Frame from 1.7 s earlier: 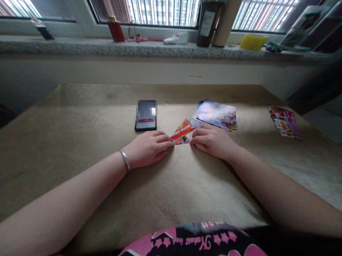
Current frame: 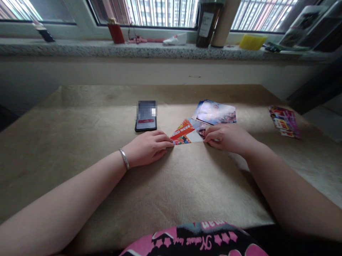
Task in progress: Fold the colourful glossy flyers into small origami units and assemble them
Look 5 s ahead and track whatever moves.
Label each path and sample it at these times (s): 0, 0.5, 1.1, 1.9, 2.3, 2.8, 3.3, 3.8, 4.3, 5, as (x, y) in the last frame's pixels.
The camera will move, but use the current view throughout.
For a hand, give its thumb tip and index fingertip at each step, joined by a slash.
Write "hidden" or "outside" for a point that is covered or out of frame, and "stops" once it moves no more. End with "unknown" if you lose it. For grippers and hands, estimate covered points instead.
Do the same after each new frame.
colourful glossy square flyer: (188, 133) (189, 133) (187, 130) (188, 133) (184, 132) (184, 133) (181, 136) (181, 137) (182, 140) (184, 144)
left hand: (166, 150)/(175, 147) (166, 151)/(175, 147) (169, 149)/(172, 148) (164, 146)/(169, 146) (169, 148)/(172, 148) (167, 151)/(177, 141) (169, 159)/(177, 149) (173, 161)/(178, 143) (174, 160)/(180, 141) (174, 151)/(176, 143)
right hand: (210, 140)/(206, 144) (211, 139)/(207, 141) (191, 144)/(185, 146) (202, 143)/(200, 144) (196, 138)/(198, 138) (195, 138)/(191, 130) (194, 136)/(191, 132) (200, 128)/(197, 136) (193, 145)/(189, 139) (194, 142)/(185, 138)

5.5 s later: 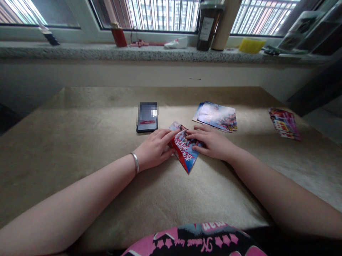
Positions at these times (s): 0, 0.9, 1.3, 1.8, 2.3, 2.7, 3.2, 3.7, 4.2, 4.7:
colourful glossy square flyer: (185, 146) (185, 141) (183, 137) (180, 133) (180, 133) (181, 133) (180, 133) (179, 138) stops
left hand: (174, 150)/(180, 132) (165, 146)/(170, 142) (165, 145)/(168, 143) (165, 140)/(166, 131) (165, 138)/(163, 133) (161, 139)/(164, 136) (162, 140)/(161, 132) (165, 145)/(171, 145) (170, 152)/(174, 149) (169, 153)/(167, 152)
right hand: (194, 148)/(186, 140) (201, 144)/(197, 144) (203, 151)/(196, 145) (197, 137)/(199, 141) (193, 138)/(198, 137) (201, 138)/(198, 136) (201, 137)/(200, 138) (201, 143)/(198, 145) (197, 149)/(192, 147) (194, 150)/(191, 151)

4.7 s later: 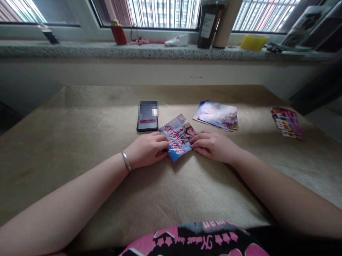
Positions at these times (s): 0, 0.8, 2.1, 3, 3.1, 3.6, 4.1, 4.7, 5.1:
left hand: (169, 152)/(167, 151) (175, 150)/(171, 153) (171, 143)/(173, 145) (174, 149)/(175, 143) (174, 149)/(175, 143) (174, 149)/(177, 143) (174, 148)/(176, 143) (176, 151)/(179, 142) (179, 156)/(181, 141)
right hand: (194, 149)/(191, 150) (193, 149)/(191, 151) (193, 143)/(187, 142) (192, 142)/(185, 140) (192, 142)/(185, 140) (193, 141)/(189, 138) (193, 141)/(191, 142) stops

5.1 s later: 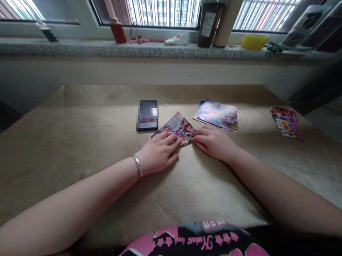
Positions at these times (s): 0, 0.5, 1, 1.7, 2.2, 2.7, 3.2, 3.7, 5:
left hand: (180, 156)/(183, 141) (179, 159)/(184, 143) (178, 160)/(185, 146) stops
right hand: (194, 142)/(192, 143) (192, 145)/(188, 145) (193, 145)/(188, 146) (194, 145)/(187, 146) (198, 142)/(194, 145) (202, 141)/(197, 144) (206, 139)/(201, 142) (211, 137)/(206, 141) (193, 146)/(185, 147)

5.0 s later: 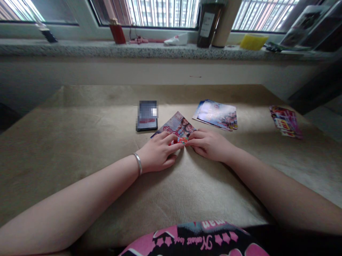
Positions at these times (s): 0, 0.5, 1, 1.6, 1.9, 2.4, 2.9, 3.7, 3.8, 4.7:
colourful glossy square flyer: (178, 129) (179, 130) (179, 130) (180, 131) (180, 132) (180, 133) (183, 131) (185, 133) stops
left hand: (176, 156)/(184, 147) (177, 155)/(185, 145) (171, 155)/(181, 149) (166, 154)/(175, 152) (163, 153)/(170, 156) (167, 154)/(175, 153) (174, 154)/(181, 149) (169, 150)/(175, 153) (169, 150)/(175, 153) (170, 153)/(177, 151)
right hand: (192, 146)/(185, 147) (193, 146)/(183, 146) (194, 147)/(185, 147) (196, 146)/(186, 147) (196, 147)/(186, 148) (196, 148)/(187, 147) (191, 148)/(182, 148) (205, 143)/(197, 148) (208, 142)/(200, 148) (222, 139)/(215, 145)

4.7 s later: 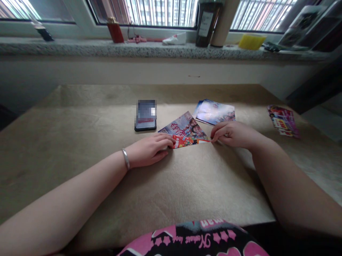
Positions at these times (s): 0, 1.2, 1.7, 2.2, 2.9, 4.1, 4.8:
colourful glossy square flyer: (185, 132) (182, 138) (182, 137) (183, 137) (189, 137) (190, 138) (192, 136)
left hand: (167, 152)/(175, 150) (169, 145)/(173, 130) (173, 153)/(181, 143) (172, 153)/(179, 141) (172, 151)/(177, 146) (171, 153)/(179, 150) (174, 154)/(181, 150)
right hand: (220, 138)/(214, 144) (196, 152)/(187, 143) (195, 149)/(186, 143) (196, 148)/(190, 148) (197, 149)/(197, 152) (194, 141)/(196, 141) (196, 136)/(200, 139)

